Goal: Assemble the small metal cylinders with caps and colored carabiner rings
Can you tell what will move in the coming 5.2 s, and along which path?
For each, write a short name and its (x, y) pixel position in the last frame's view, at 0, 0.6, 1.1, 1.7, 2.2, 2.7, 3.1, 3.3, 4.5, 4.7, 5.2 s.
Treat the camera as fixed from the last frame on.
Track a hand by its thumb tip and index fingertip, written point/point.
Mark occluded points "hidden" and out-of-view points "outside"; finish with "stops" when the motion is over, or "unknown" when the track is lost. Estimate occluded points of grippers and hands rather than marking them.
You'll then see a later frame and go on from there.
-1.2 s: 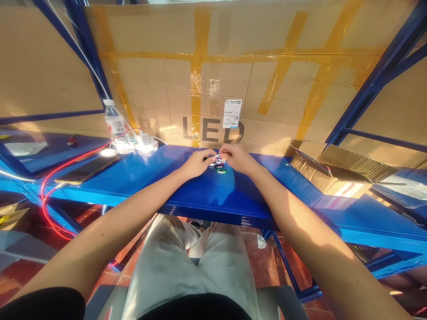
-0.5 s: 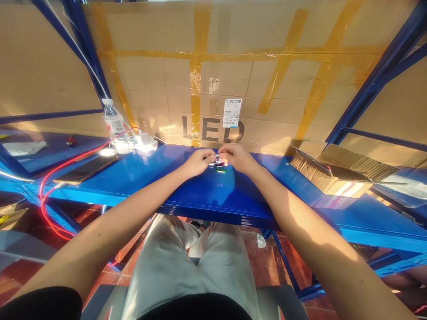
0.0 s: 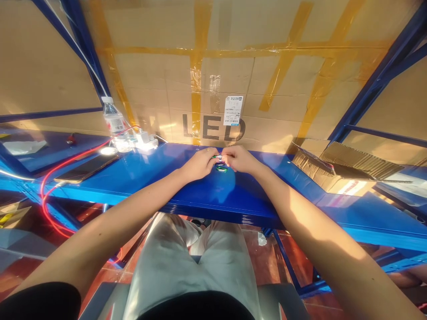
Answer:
small green metal cylinder: hidden (216, 157) hidden hidden (205, 152) (214, 167) (215, 165) (215, 165) hidden hidden hidden
left hand: (217, 158)/(217, 161) (217, 157)/(217, 161) (217, 156)/(219, 161) (217, 156)/(219, 159) (210, 152)/(212, 152) (213, 160)/(214, 163) (212, 161)/(214, 166) (212, 163)/(213, 167) (209, 163)/(209, 169) (208, 164)/(210, 168) (212, 160)/(214, 167)
right hand: (227, 161)/(228, 163) (227, 159)/(228, 162) (226, 160)/(229, 162) (227, 163)/(229, 160) (221, 169)/(227, 168) unknown

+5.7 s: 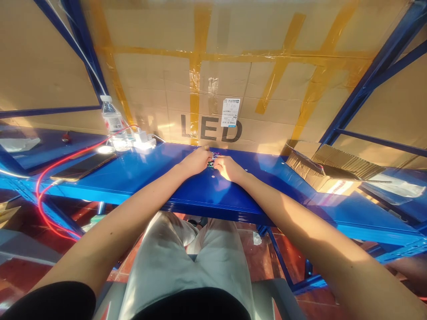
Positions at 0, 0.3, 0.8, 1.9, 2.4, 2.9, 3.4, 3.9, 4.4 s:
small green metal cylinder: (210, 164) (210, 163) (203, 156) (214, 155) (211, 154) (206, 158) (205, 161) stops
left hand: (207, 158)/(209, 164) (206, 160)/(206, 162) (199, 150)/(200, 154) (214, 152)/(213, 153) (192, 133)/(211, 141) (190, 133)/(211, 143) (193, 134)/(212, 148) (195, 137)/(211, 150) (195, 137)/(211, 150)
right hand: (217, 165)/(216, 172) (219, 164)/(218, 164) (212, 163)/(217, 165) (211, 160)/(215, 163) (210, 159)/(211, 158) (209, 161)/(204, 157) stops

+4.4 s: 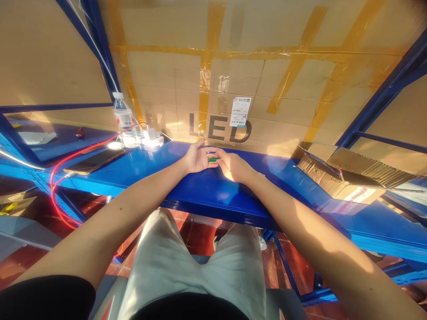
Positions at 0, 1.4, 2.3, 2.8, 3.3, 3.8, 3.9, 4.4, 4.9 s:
small green metal cylinder: (213, 160) (213, 160) (213, 158) (213, 158) (213, 159) (215, 154) (219, 153) (215, 161) (215, 164)
left hand: (203, 135)/(219, 149) (203, 135)/(220, 149) (203, 135)/(220, 149) (203, 135)/(219, 150) (203, 135)/(220, 149) (210, 136)/(221, 150) (217, 145)/(220, 152) (211, 161)/(209, 162) (211, 164)/(209, 164)
right hand: (217, 163)/(211, 156) (219, 160)/(212, 154) (218, 160)/(213, 156) (219, 162)/(210, 155) (218, 162)/(209, 156) (221, 158)/(216, 152) (224, 156)/(220, 150) (223, 165)/(219, 162) (224, 169)/(221, 165)

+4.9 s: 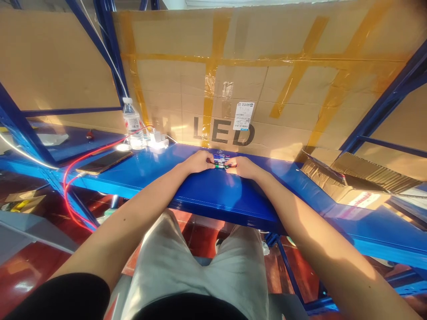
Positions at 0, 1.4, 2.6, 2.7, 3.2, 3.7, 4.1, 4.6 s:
left hand: (215, 167)/(213, 166) (197, 158)/(196, 159) (219, 169)/(219, 169) (220, 165)/(221, 166) (226, 165)/(225, 160) (221, 161)/(222, 164) (221, 164)/(220, 170) (221, 162)/(221, 165)
right hand: (227, 171)/(224, 167) (239, 168)/(239, 171) (229, 169)/(226, 166) (227, 170)/(225, 167) (223, 167)/(229, 168) (225, 167)/(229, 168) (226, 168)/(230, 169) (225, 163)/(226, 165)

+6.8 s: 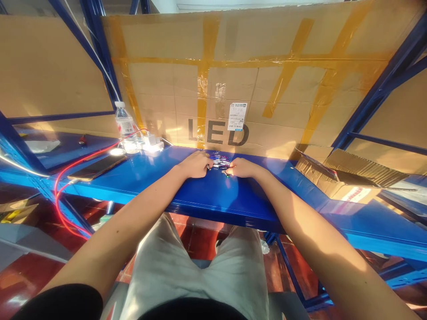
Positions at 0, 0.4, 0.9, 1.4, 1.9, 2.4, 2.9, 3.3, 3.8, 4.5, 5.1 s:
small green metal cylinder: hidden hidden hidden (215, 168) (214, 166) (211, 164) (211, 162) (212, 159) (212, 161) (214, 164) (216, 167)
left hand: (204, 168)/(210, 172) (202, 167)/(207, 170) (204, 163)/(209, 164) (223, 173)/(220, 174) (218, 169)/(213, 173) (214, 167)/(209, 171) (215, 164)/(213, 169) (218, 161)/(218, 164) (217, 162)/(216, 165) (217, 168)/(215, 170) (218, 171)/(219, 173)
right hand: (226, 174)/(234, 175) (228, 174)/(234, 176) (225, 173)/(233, 173) (226, 174)/(225, 174) (223, 173)/(226, 175) (223, 169)/(221, 171) (222, 168)/(218, 169) (220, 167)/(219, 166) (222, 167)/(221, 168) (228, 164)/(227, 167) (235, 170)/(238, 173)

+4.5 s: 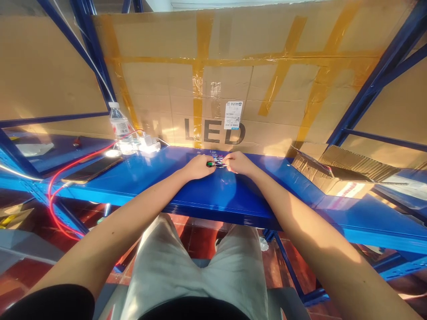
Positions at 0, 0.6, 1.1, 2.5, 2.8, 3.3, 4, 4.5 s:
small green metal cylinder: (210, 164) (212, 166) (216, 168) (215, 167) (214, 167) (206, 155) hidden hidden
left hand: (214, 168)/(212, 170) (214, 170)/(215, 172) (216, 171)/(219, 169) (220, 174)/(218, 174) (219, 176)/(218, 175) (214, 158)/(212, 160) (199, 152)/(198, 152) (199, 167)/(195, 165)
right hand: (224, 163)/(223, 166) (231, 169)/(235, 171) (230, 177)/(227, 176) (225, 173)/(222, 173) (223, 173)/(222, 175) (217, 176)/(217, 176) (231, 173)/(229, 174) (231, 163)/(229, 166)

